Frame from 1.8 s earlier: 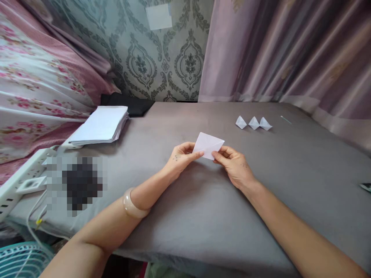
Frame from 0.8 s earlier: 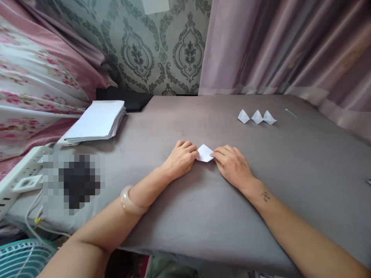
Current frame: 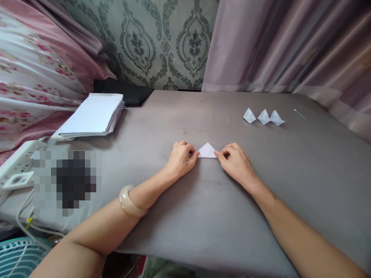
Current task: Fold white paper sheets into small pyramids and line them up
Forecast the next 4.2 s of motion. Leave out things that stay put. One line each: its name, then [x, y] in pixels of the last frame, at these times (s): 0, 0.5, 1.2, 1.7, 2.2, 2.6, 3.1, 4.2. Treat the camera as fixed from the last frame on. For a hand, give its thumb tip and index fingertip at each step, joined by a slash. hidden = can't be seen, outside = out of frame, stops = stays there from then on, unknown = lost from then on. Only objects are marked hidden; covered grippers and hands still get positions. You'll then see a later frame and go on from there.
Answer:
white folded paper: [207, 151] [207, 152] [205, 152] [203, 151] [206, 151] [208, 156] [205, 146] [204, 142]
left hand: [198, 153]/[196, 156] [195, 153]/[195, 151] [196, 153]/[202, 148] [195, 154]/[193, 152] [200, 156]/[195, 155] [205, 158]/[203, 149] [202, 145]/[198, 146] [202, 144]/[200, 149]
right hand: [216, 152]/[220, 159] [216, 153]/[222, 158] [208, 165]/[204, 154] [206, 153]/[209, 162] [207, 151]/[206, 147] [206, 156]/[210, 153] [210, 148]/[207, 148] [212, 151]/[207, 138]

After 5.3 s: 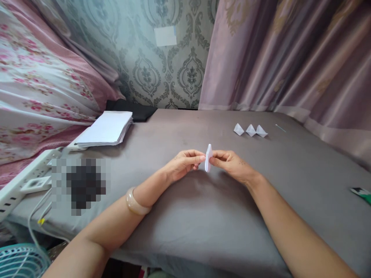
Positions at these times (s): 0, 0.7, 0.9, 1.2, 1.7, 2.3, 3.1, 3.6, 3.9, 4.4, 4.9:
white folded paper: [208, 158] [204, 162] [203, 158] [204, 151] [201, 158] [205, 158] [205, 160] stops
left hand: [207, 158]/[205, 159] [203, 162]/[200, 165] [203, 157]/[200, 157] [201, 154]/[199, 147] [204, 153]/[204, 152] [203, 155]/[200, 157] [204, 160]/[199, 162] [197, 165]/[202, 158] [200, 164]/[202, 164] [201, 162]/[202, 164] [201, 157]/[198, 160]
right hand: [210, 159]/[204, 163] [209, 163]/[208, 167] [206, 157]/[206, 160] [207, 154]/[208, 144] [204, 157]/[202, 155] [207, 151]/[204, 158] [206, 154]/[208, 161] [204, 155]/[206, 155] [205, 156]/[203, 155] [211, 166]/[207, 168] [211, 159]/[210, 165]

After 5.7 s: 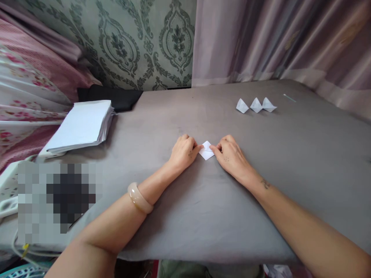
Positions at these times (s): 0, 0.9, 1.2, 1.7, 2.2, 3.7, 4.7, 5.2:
white folded paper: [206, 151] [209, 152] [212, 152] [215, 152] [212, 143] [204, 149] [206, 149] [210, 145]
left hand: [201, 146]/[196, 149] [206, 150]/[203, 146] [213, 148]/[212, 147] [214, 151]/[210, 149] [208, 146]/[204, 144] [199, 149]/[196, 151] [208, 153]/[203, 147] [212, 147]/[207, 148]
right hand: [212, 147]/[216, 151] [211, 148]/[210, 149] [213, 148]/[212, 141] [218, 144]/[216, 148] [215, 145]/[214, 148] [212, 150]/[213, 153] [213, 151]/[210, 149] [215, 146]/[214, 142]

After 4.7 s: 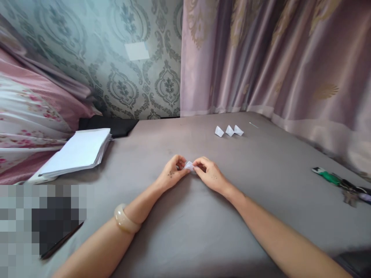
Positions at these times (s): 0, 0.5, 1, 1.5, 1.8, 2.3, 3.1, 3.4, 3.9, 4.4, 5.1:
white folded paper: [190, 166] [191, 161] [195, 167] [193, 162] [201, 172] [191, 159] [192, 160] [194, 160] [194, 169] [193, 163] [191, 163]
left hand: [191, 170]/[187, 165] [192, 163]/[189, 165] [196, 166]/[192, 171] [196, 167]/[192, 170] [201, 174]/[198, 176] [192, 163]/[191, 163] [191, 164]/[191, 164] [192, 164]/[193, 164] [193, 167]/[193, 170] [193, 170]/[191, 167] [193, 167]/[191, 160]
right hand: [195, 167]/[193, 166] [194, 162]/[195, 159] [195, 165]/[195, 168] [194, 164]/[194, 164] [199, 160]/[198, 164] [200, 162]/[193, 156] [193, 163]/[193, 163] [194, 159]/[192, 164] [196, 165]/[198, 174] [194, 165]/[193, 168] [193, 164]/[196, 158]

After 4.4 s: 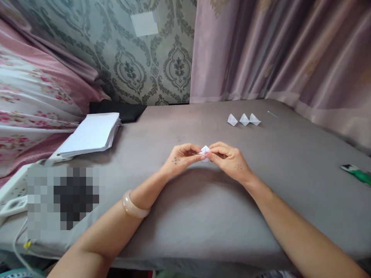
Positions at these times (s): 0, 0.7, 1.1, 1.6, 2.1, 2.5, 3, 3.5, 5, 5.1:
white folded paper: [205, 151] [202, 151] [202, 152] [202, 155] [204, 151] [204, 157] [199, 156] stops
left hand: [206, 158]/[203, 155] [205, 156]/[203, 148] [201, 148]/[201, 148] [202, 150]/[200, 154] [204, 152]/[199, 158] [207, 159]/[201, 161] [199, 160]/[198, 153] [195, 160]/[197, 161] [197, 156]/[196, 160] [196, 156]/[196, 159]
right hand: [206, 154]/[205, 156] [205, 153]/[208, 146] [201, 154]/[201, 151] [200, 157]/[206, 163] [205, 150]/[204, 157] [205, 155]/[207, 161] [202, 157]/[202, 152] [202, 156]/[200, 157] [204, 157]/[203, 160] [203, 156]/[204, 160]

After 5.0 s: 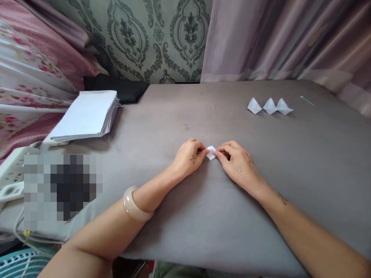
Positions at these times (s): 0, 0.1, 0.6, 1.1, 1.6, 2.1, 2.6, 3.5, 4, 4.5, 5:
white folded paper: [211, 153] [211, 152] [211, 152] [213, 153] [210, 152] [211, 153] [214, 154] [217, 149] [212, 159] [216, 147] [219, 153]
left hand: [208, 151]/[206, 154] [208, 150]/[206, 154] [209, 150]/[206, 153] [206, 149]/[210, 152] [205, 147]/[208, 149] [207, 151]/[206, 152] [212, 152]/[208, 154] [218, 148]/[212, 152] [220, 149]/[213, 151] [216, 142]/[212, 143] [218, 156]/[222, 152]
right hand: [217, 152]/[216, 155] [216, 151]/[216, 155] [213, 149]/[217, 156] [218, 147]/[218, 155] [215, 150]/[219, 155] [217, 150]/[219, 154] [218, 151]/[215, 147] [219, 150]/[215, 152] [215, 153]/[217, 161] [216, 148]/[213, 152] [223, 154]/[222, 158]

